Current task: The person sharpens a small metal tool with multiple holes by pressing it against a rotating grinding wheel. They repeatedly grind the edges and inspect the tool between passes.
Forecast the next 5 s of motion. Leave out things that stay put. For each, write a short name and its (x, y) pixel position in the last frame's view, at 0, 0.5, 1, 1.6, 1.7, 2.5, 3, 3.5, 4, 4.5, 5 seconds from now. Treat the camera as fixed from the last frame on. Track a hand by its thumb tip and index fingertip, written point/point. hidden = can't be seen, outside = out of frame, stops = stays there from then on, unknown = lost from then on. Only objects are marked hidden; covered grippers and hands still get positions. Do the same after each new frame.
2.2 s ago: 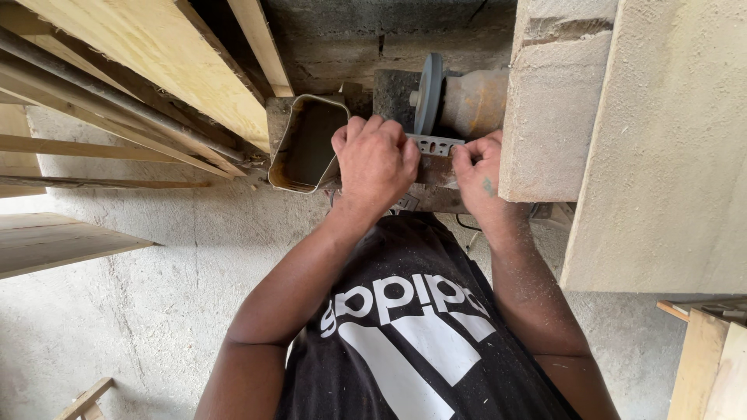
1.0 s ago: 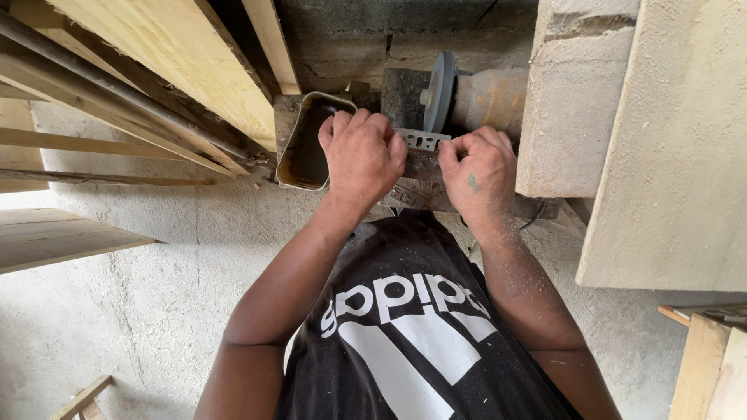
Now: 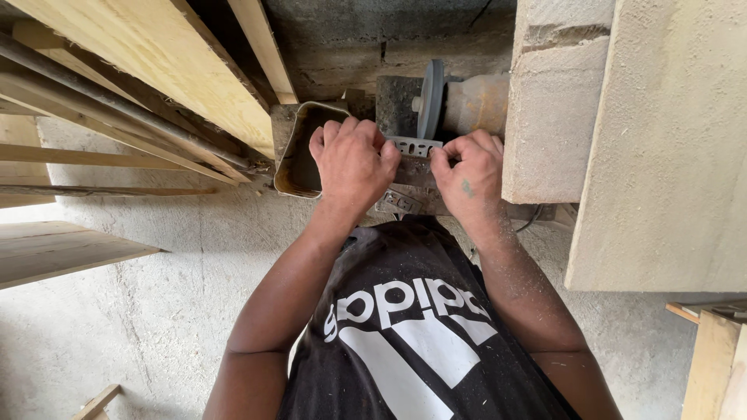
perforated metal planer blade: (413, 147) (410, 147) (411, 146) (446, 151) (445, 152) (414, 147) (435, 149) (416, 146) (408, 147) (414, 148) (443, 150)
left hand: (389, 145)/(378, 149) (385, 148)/(375, 147) (385, 147)/(375, 152) (423, 148)/(410, 152) (419, 148)/(407, 153) (386, 146)/(376, 153) (411, 147)/(399, 153) (392, 145)/(378, 154) (383, 146)/(371, 152) (389, 146)/(378, 155) (419, 148)/(406, 153)
right hand: (438, 151)/(447, 157) (433, 151)/(439, 154) (434, 151)/(441, 156) (469, 156)/(475, 165) (465, 155)/(474, 163) (436, 150)/(443, 158) (457, 153)/(465, 161) (440, 149)/(448, 157) (430, 153)/(441, 160) (437, 152)/(447, 158) (464, 153)/(475, 157)

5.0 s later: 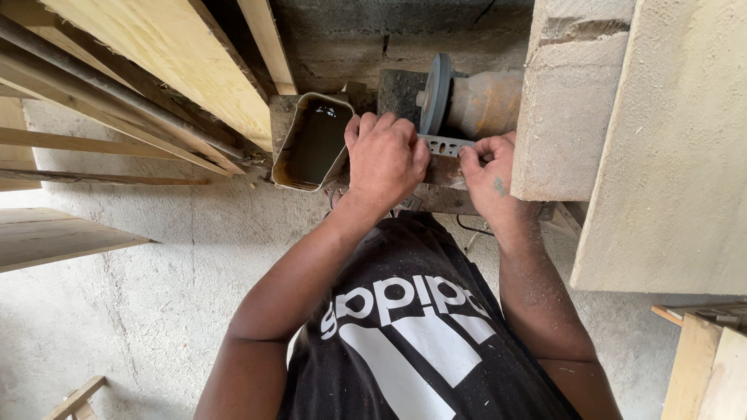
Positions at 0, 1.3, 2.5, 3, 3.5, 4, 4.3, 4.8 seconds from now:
perforated metal planer blade: (445, 146) (408, 239) (422, 149) (409, 143) (421, 143) (447, 147) (411, 141) (446, 147)
left hand: (421, 143)/(407, 148) (403, 218)/(399, 212) (400, 154)/(388, 157) (387, 139)/(374, 144) (398, 138)/(384, 148) (422, 141)/(409, 147) (387, 139)/(374, 147) (422, 143)/(406, 152)
right hand: (466, 150)/(476, 154) (402, 298)/(420, 273) (454, 162)/(456, 159) (433, 148)/(441, 157) (443, 148)/(449, 156) (469, 152)/(472, 160) (435, 150)/(442, 160) (468, 151)/(472, 160)

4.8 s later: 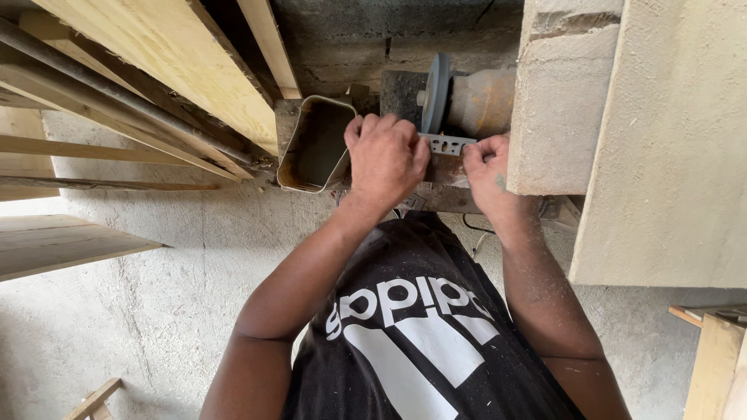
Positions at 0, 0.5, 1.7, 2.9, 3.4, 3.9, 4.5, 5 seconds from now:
perforated metal planer blade: (447, 145) (412, 141) (454, 146) (431, 144) (444, 149) (396, 224) (412, 252) (400, 290)
left hand: (423, 141)/(407, 151) (389, 138)/(377, 147) (427, 142)/(415, 151) (408, 141)/(394, 147) (416, 148)/(408, 148) (388, 199)/(389, 175) (403, 231)/(406, 216) (387, 274)/(391, 253)
right hand: (470, 149)/(474, 158) (436, 146)/(444, 155) (476, 151)/(481, 158) (456, 149)/(463, 155) (465, 166)/(471, 164) (406, 264)/(412, 251) (421, 295)/(431, 280) (418, 331)/(418, 316)

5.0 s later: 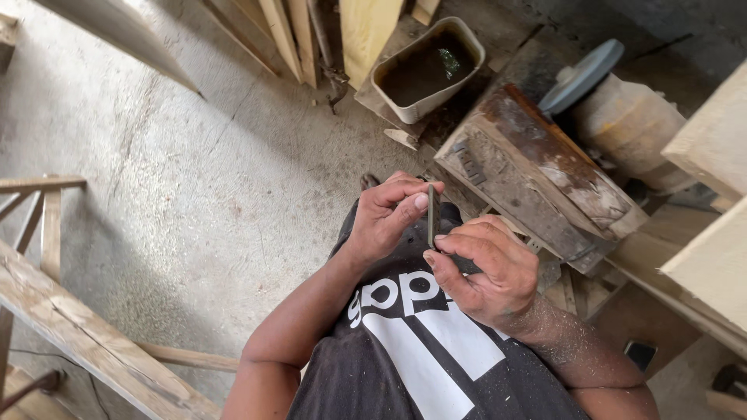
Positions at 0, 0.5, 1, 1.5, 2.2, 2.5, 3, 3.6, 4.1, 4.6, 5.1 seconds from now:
perforated metal planer blade: (432, 217) (345, 265) (289, 361) (298, 398) (305, 383) (308, 368) (380, 284) (470, 178) (421, 245) (416, 242) (417, 235)
perforated metal planer blade: (469, 163) (469, 163) (469, 163) (469, 163) (469, 163) (469, 163) (469, 163) (449, 164) (392, 232) stops
left hand: (425, 201)/(439, 187) (340, 247)/(354, 234) (289, 337)/(302, 319) (279, 374)/(286, 360) (293, 389)/(285, 360) (294, 372)/(287, 347) (347, 256)/(342, 238) (471, 158)/(473, 137) (409, 225)/(426, 213) (404, 228)/(414, 214) (405, 223)/(415, 210)
right hand: (429, 257)/(443, 240) (344, 306)/(346, 293) (289, 409)/(285, 406) outside (324, 390)/(325, 381) (330, 385)/(326, 368) (436, 249)/(443, 231) (469, 177)/(479, 174) (424, 291)/(439, 274) (420, 285)/(435, 268) (423, 276)/(436, 260)

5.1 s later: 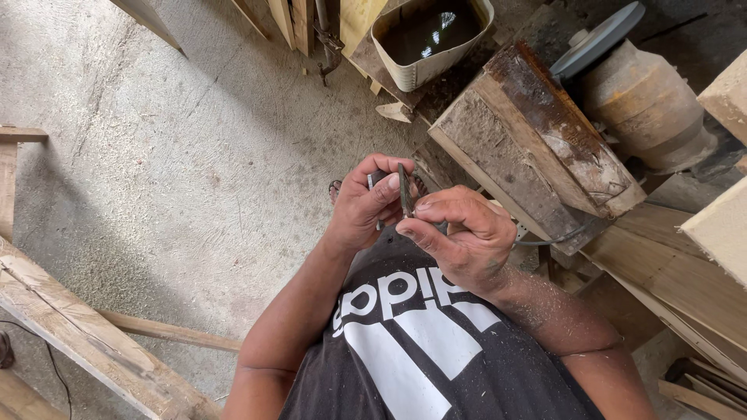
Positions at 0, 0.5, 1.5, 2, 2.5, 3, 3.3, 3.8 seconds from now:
perforated metal planer blade: (375, 190) (357, 169) hidden hidden hidden hidden hidden hidden
left hand: (394, 179)/(405, 168) (368, 156)/(370, 149) (452, 17)/outside (424, 59)/(437, 59) (444, 285)/(441, 268) (491, 297)/(490, 282) (549, 299)/(553, 283) (546, 270)/(541, 260)
right hand: (409, 231)/(424, 215) (405, 210)/(411, 198) (406, 284)/(401, 292) (380, 316)/(373, 317) (439, 362)/(435, 360) (485, 318)/(481, 317) (507, 289)/(520, 295) (537, 263)/(549, 267)

